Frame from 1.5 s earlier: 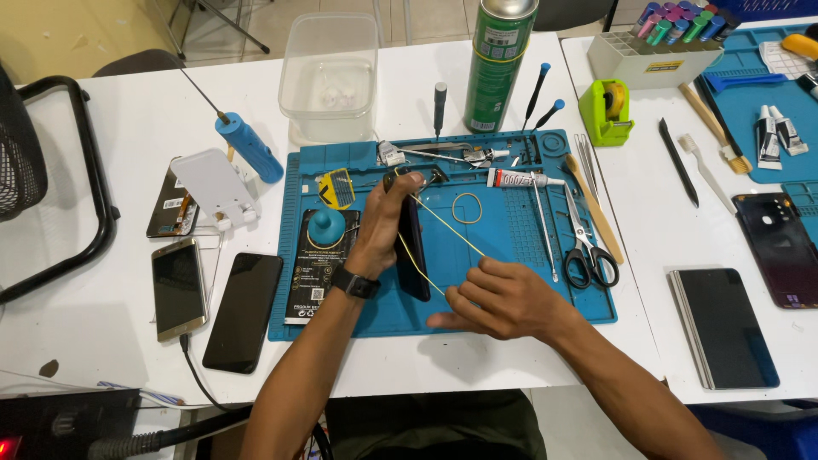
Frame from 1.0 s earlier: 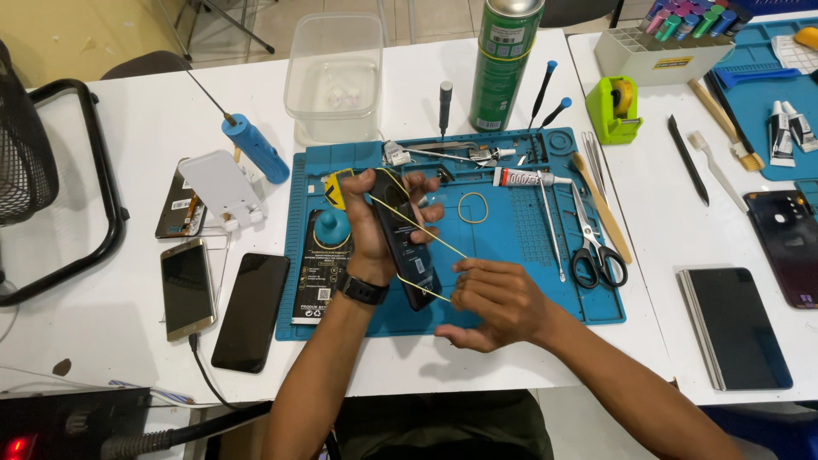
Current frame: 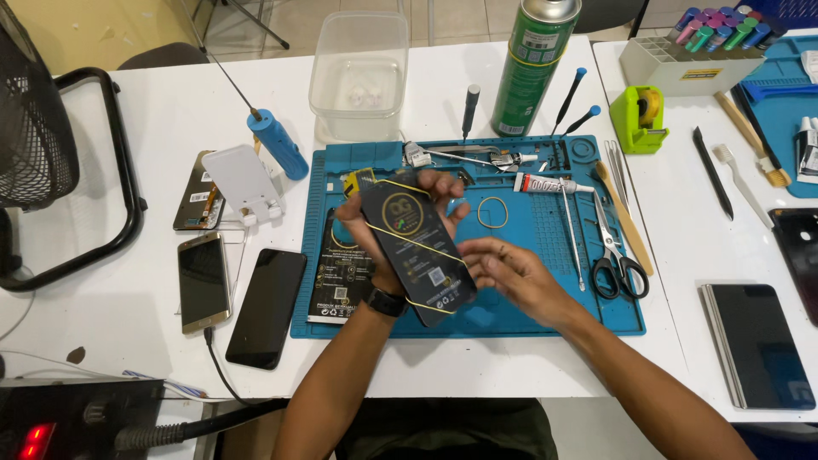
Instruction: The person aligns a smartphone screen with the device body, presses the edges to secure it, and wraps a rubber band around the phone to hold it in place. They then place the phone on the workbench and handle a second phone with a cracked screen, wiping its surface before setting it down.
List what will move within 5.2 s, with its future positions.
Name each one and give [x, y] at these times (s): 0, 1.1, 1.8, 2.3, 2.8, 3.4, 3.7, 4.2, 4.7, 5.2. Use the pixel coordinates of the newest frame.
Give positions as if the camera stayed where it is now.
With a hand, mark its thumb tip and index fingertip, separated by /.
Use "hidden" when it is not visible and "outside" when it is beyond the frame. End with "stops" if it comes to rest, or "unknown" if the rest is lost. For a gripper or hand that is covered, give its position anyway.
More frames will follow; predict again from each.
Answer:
black smartphone with printed screen film: [417, 250] [461, 218] [458, 248] [476, 257] [467, 243] [473, 242] stops
yellow rubber band: [414, 241] [467, 221] [471, 265] [483, 272] [465, 247] stops
yellow rubber band: [492, 212] hidden [511, 241] [502, 258] [489, 235] [483, 219] [492, 218] [497, 216] [500, 217] [491, 218]
left hand: [354, 192]/[423, 180] [451, 251]/[452, 174] [443, 239]/[488, 221] [469, 255]/[498, 236] [467, 270]/[471, 200] [494, 281]/[468, 186] [504, 283]/[471, 184] [505, 286]/[457, 186] stops
right hand: [490, 262]/[460, 249] [509, 206]/[512, 208] [506, 275]/[499, 218] [503, 261]/[489, 272] [522, 273]/[494, 258] [480, 258]/[484, 234] [492, 256]/[492, 237] [493, 256]/[485, 218] [498, 257]/[492, 222] [494, 257]/[483, 222]

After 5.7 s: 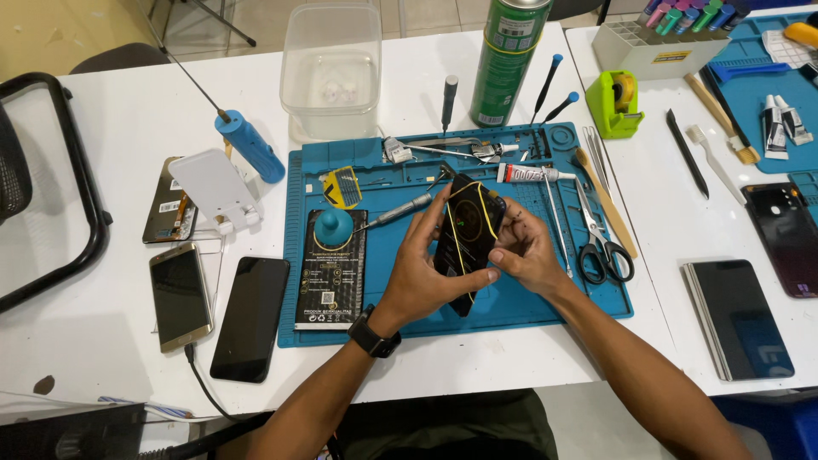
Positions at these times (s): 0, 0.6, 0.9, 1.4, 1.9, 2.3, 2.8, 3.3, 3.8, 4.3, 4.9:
black smartphone with printed screen film: [468, 238] [468, 238] [457, 237] [431, 231] [440, 229] [438, 243] [426, 238] [399, 224] [376, 216] [398, 231] [423, 241]
yellow rubber band: [456, 240] [457, 239] [450, 238] [431, 226] [432, 237] [440, 253] [437, 249] [411, 231] [388, 218] [407, 230] [419, 247]
yellow rubber band: [483, 208] [483, 207] [473, 197] [437, 222] [456, 210] [460, 213] [465, 220] [423, 232] [388, 226] [396, 236] [419, 206]
left hand: [500, 277]/[446, 182] [495, 275]/[447, 180] [481, 264]/[439, 180] [457, 251]/[420, 175] [469, 239]/[440, 204] [444, 206]/[446, 204] [418, 201]/[416, 199] [378, 190]/[359, 173] [337, 182]/[319, 168] [357, 179]/[353, 164] [408, 202]/[396, 169]
right hand: [481, 246]/[477, 218] [483, 244]/[479, 219] [523, 232]/[497, 228] [443, 310]/[459, 294] [477, 246]/[487, 248] [478, 245]/[490, 240] [527, 241]/[516, 249] [420, 316]/[418, 289] [425, 299]/[412, 272] [427, 338]/[422, 323] [435, 245]/[429, 236]

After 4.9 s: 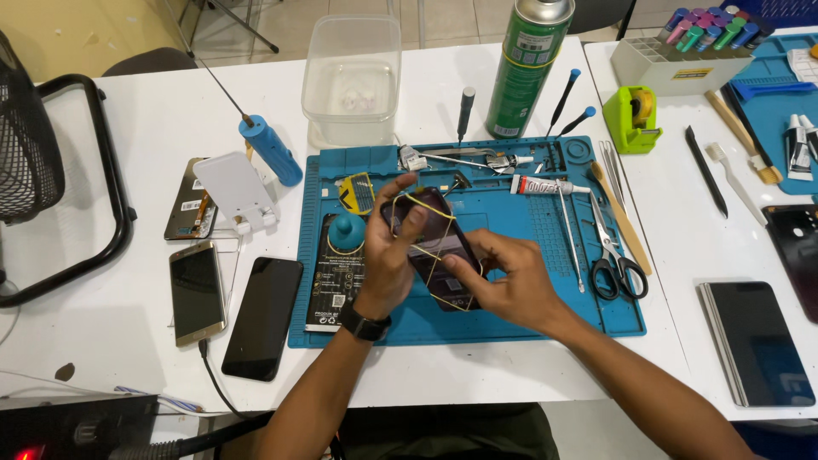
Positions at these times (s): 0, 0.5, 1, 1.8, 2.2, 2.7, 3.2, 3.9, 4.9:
black smartphone with printed screen film: [435, 248] [474, 226] [497, 237] [497, 262] [448, 233] [450, 239] [452, 240] [452, 241] [439, 229]
yellow rubber band: [431, 254] [468, 237] [489, 251] [494, 270] [448, 228] [450, 230] [452, 231] [452, 233] [438, 222]
yellow rubber band: [432, 213] [480, 216] [500, 225] [499, 260] [445, 223] stops
left hand: [422, 209]/[411, 176] [499, 271]/[445, 199] [485, 267]/[469, 212] [473, 245]/[519, 258] [407, 213]/[474, 214] [408, 219]/[478, 224] [408, 217]/[477, 227] [411, 218]/[480, 229] [441, 244]/[423, 199]
right hand: [447, 253]/[441, 244] [495, 231]/[488, 216] [520, 235]/[536, 190] [509, 213]/[507, 192] [456, 287]/[470, 266] [458, 281]/[479, 266] [461, 280]/[486, 254] [464, 281]/[485, 268] [456, 289]/[470, 261]

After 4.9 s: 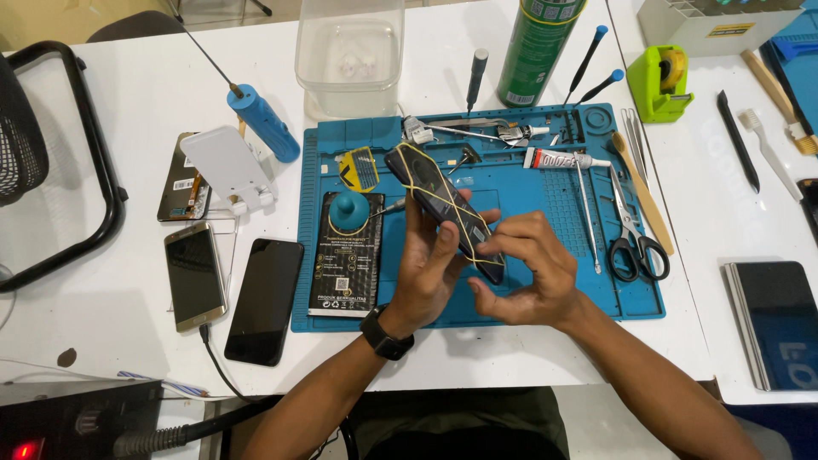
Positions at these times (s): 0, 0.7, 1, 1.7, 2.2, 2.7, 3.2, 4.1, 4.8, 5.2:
black smartphone with printed screen film: [446, 212] [455, 216] [472, 206] [482, 198] [491, 205] [499, 210] [503, 210] [490, 240] [496, 250] [496, 250]
yellow rubber band: [445, 204] [452, 211] [469, 212] [480, 202] [491, 205] [496, 210] [502, 210] [489, 240] [495, 247] [495, 247]
yellow rubber band: [451, 210] [457, 214] [472, 201] [484, 195] [495, 195] [499, 206] [503, 206] [490, 236] [496, 242] [496, 242]
black printed screen package: [346, 253] [346, 253] [346, 253] [346, 253] [346, 253] [351, 260] [342, 252] [382, 243] [177, 363] [171, 364]
teal suction cup: [349, 211] [349, 211] [349, 211] [349, 211] [349, 211] [349, 211] [350, 207] hidden [368, 201] [368, 201]
left hand: [448, 229]/[427, 179] [485, 246]/[436, 180] [494, 243]/[421, 170] [478, 225]/[469, 201] [514, 261]/[492, 202] [374, 230]/[325, 198] [343, 231]/[315, 210] [376, 218]/[363, 202] [213, 333]/[136, 340] [211, 336]/[120, 346]
right hand: [464, 277]/[480, 248] [469, 269]/[493, 243] [489, 239]/[492, 208] [519, 188]/[533, 159] [498, 203]/[504, 168] [505, 192]/[494, 176] [501, 196]/[503, 182] [488, 232]/[513, 202] [202, 240]/[207, 218] [150, 190]/[183, 158]

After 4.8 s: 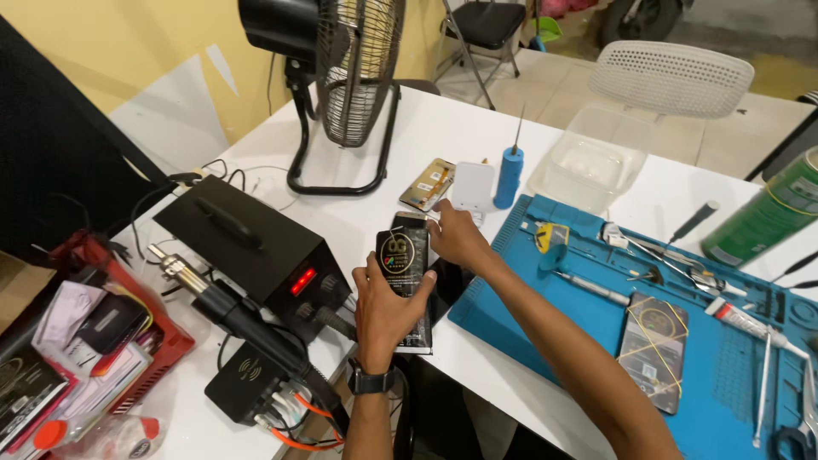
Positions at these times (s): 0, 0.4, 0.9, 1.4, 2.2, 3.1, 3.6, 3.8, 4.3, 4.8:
black smartphone with printed screen film: [652, 351] [652, 351] [652, 351] [652, 351] [652, 351] [652, 351] [655, 339] [666, 343] [668, 322] [658, 323]
yellow rubber band: [652, 349] [652, 349] [652, 349] [652, 349] [652, 349] [652, 349] [653, 335] [667, 340] [670, 325] [658, 323]
yellow rubber band: [653, 345] [653, 345] [653, 345] [653, 345] [653, 345] [653, 345] [656, 333] [671, 339] [673, 324] [661, 322]
black printed screen package: [404, 281] [394, 280] [395, 277] [417, 267] [639, 304] [660, 305] [617, 279] [608, 276] [648, 315] [653, 315]
detached phone screen with orange flex cable: [428, 185] [430, 179] [423, 181] [461, 175] [723, 291] hidden hidden hidden hidden hidden
left hand: [434, 277]/[377, 256] [424, 279]/[364, 255] [423, 270]/[364, 250] [444, 294]/[401, 242] [635, 340]/[645, 258] [656, 312]/[659, 277] [607, 278]/[604, 262] [597, 268]/[587, 252] [635, 301]/[634, 287] [650, 311]/[636, 277]
right hand: [429, 224]/[435, 214] [405, 181]/[431, 173] [417, 192]/[447, 168] [451, 191]/[465, 176] [707, 297]/[715, 279] [737, 310]/[733, 292] [610, 348]/[690, 317] [636, 351]/[693, 315] [629, 337]/[682, 298] [680, 329]/[691, 305]

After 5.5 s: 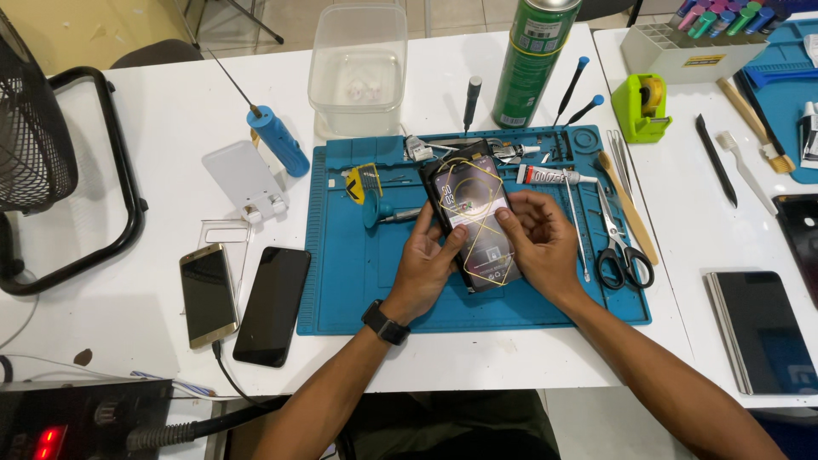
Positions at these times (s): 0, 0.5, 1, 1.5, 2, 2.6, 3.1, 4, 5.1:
black smartphone with printed screen film: [478, 221] [481, 221] [480, 220] [481, 219] [485, 216] [488, 216] [490, 218] [482, 237] [479, 251]
yellow rubber band: [479, 222] [482, 223] [480, 222] [482, 222] [487, 220] [491, 222] [492, 222] [481, 234] [479, 249]
yellow rubber band: [482, 220] [485, 221] [482, 220] [485, 219] [490, 217] [494, 220] [495, 220] [484, 232] [480, 246]
black printed screen package: [469, 217] [471, 216] [472, 214] [473, 215] [475, 214] [479, 211] [480, 213] [476, 238] [479, 248]
left hand: [466, 224]/[439, 186] [469, 224]/[444, 183] [461, 223]/[443, 188] [461, 225]/[441, 188] [457, 230]/[442, 191] [462, 232]/[447, 191] [462, 232]/[447, 191] [455, 236]/[448, 205] [455, 237]/[443, 215]
right hand: [502, 211]/[511, 196] [504, 212]/[511, 195] [504, 221]/[513, 201] [509, 217]/[516, 197] [517, 211]/[521, 194] [521, 210]/[524, 196] [528, 208]/[527, 197] [520, 204]/[513, 199] [508, 208]/[523, 245]

